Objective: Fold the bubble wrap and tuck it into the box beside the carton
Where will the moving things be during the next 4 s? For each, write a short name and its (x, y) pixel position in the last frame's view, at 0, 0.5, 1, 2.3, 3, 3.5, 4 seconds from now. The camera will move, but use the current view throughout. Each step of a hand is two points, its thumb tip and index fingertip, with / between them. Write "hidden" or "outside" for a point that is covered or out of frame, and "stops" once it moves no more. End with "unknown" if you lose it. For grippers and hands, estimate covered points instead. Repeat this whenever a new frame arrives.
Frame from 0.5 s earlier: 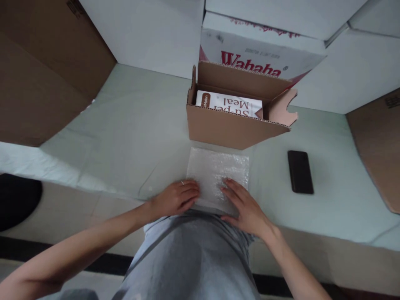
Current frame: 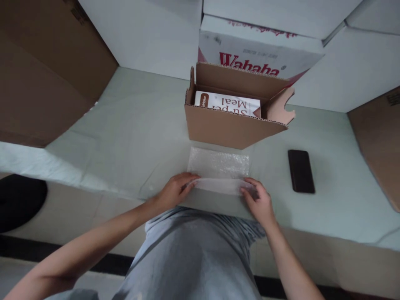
clear bubble wrap sheet: (219, 172) (219, 170) (219, 171) (218, 172) (217, 186) (218, 181) (219, 176)
left hand: (195, 183)/(202, 180) (192, 175)/(193, 163) (196, 186)/(203, 179) (192, 169)/(193, 156) (203, 198)/(202, 204) (208, 203)/(215, 197) (211, 181)/(215, 169)
right hand: (243, 189)/(244, 180) (240, 184)/(236, 174) (241, 184)/(239, 173) (241, 173)/(245, 163) (216, 202)/(212, 188) (221, 206)/(217, 191) (222, 198)/(219, 185)

